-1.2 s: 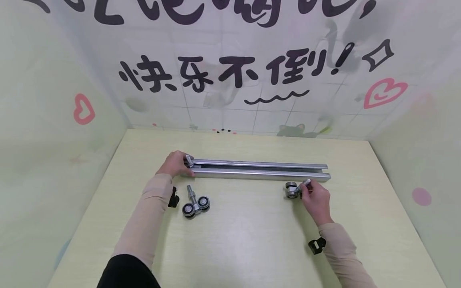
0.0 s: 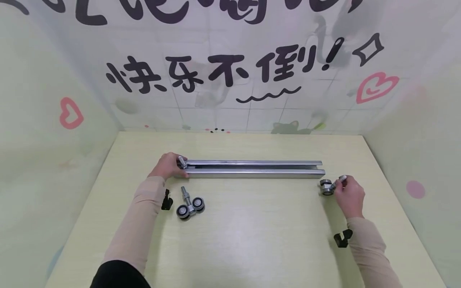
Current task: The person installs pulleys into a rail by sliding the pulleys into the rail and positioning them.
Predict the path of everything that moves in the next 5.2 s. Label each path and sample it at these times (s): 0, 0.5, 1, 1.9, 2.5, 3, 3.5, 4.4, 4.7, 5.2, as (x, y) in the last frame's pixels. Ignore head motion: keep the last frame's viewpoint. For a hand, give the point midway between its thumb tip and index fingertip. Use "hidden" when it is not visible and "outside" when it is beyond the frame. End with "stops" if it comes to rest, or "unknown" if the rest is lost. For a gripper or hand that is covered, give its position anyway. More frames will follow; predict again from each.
metal pulley with bolt: (328, 186) (333, 181) (332, 172) (327, 168) (329, 169) (325, 169) (315, 167) (307, 164) stops
right hand: (332, 180) (336, 175) (335, 166) (327, 163) (329, 162) (323, 161) (311, 161) (303, 163) (303, 170) (303, 170)

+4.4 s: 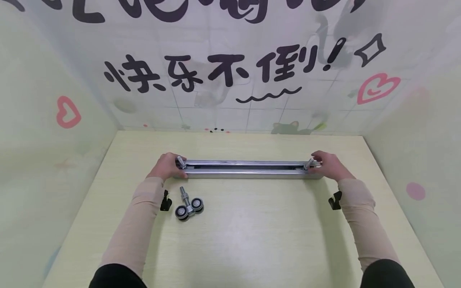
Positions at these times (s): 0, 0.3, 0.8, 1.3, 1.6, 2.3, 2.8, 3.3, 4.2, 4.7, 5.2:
metal pulley with bolt: (308, 166) (308, 166) (308, 166) (308, 166) (308, 166) (308, 166) (310, 167) (310, 168) (297, 166) (286, 167) (276, 167)
left hand: (180, 168) (180, 168) (180, 166) (195, 142) (234, 139) (303, 152) (309, 161) (305, 160) (289, 162) (278, 162) (268, 163)

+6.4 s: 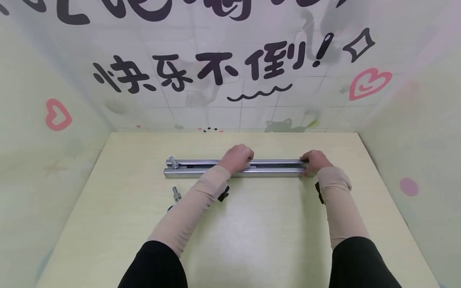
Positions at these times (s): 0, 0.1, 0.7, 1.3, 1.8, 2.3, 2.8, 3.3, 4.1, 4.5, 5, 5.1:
metal pulley with bolt: (249, 165) (246, 165) (240, 165) stops
left hand: (240, 160) (238, 160) (233, 160) (236, 157) (189, 146) (164, 160) (172, 171) stops
right hand: (295, 167) (295, 167) (295, 167) (295, 167) (295, 167) (295, 167) (295, 167) (294, 167) (223, 161) (184, 181) (170, 195) (171, 197)

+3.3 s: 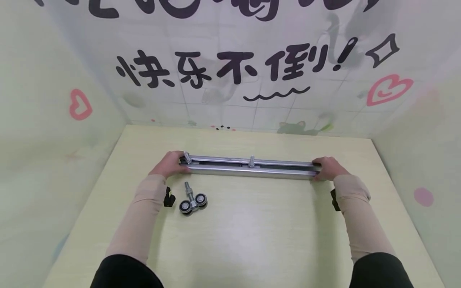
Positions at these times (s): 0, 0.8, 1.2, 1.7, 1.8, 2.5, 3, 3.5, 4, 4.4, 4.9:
metal pulley with bolt: (192, 202) (192, 202) (192, 202) (192, 202) (192, 202) (187, 204) (189, 207) (188, 219) (189, 219) (189, 219) (211, 209)
right hand: (306, 170) (237, 159) (198, 177) (183, 189) (183, 192) (184, 192) (184, 194) (191, 212) (188, 215) (189, 213) (212, 203)

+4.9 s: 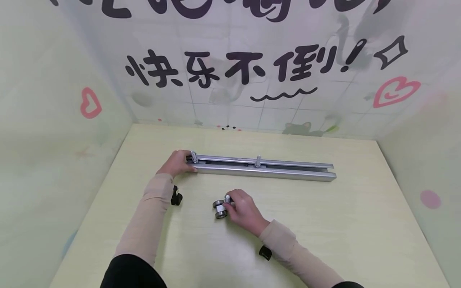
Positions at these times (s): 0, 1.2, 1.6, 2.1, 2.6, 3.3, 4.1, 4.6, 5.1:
metal pulley with bolt: (222, 207) (277, 203) (294, 201) (313, 198) (325, 196) (339, 193) (346, 187) (346, 179) (342, 174)
right hand: (219, 202) (277, 199) (295, 197) (315, 193) (327, 191) (341, 188) (349, 181) (348, 174) (344, 168)

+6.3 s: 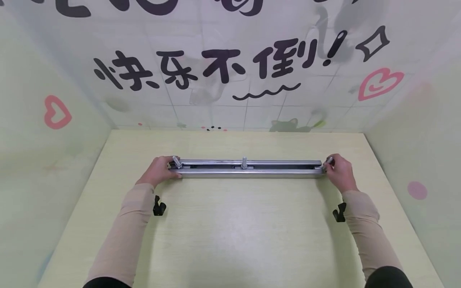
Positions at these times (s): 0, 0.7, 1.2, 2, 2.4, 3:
metal pulley with bolt: (322, 167) (318, 166) (317, 166) (314, 166) (311, 167) hidden
right hand: (321, 162) (315, 161) (313, 162) (309, 162) (306, 163) unknown

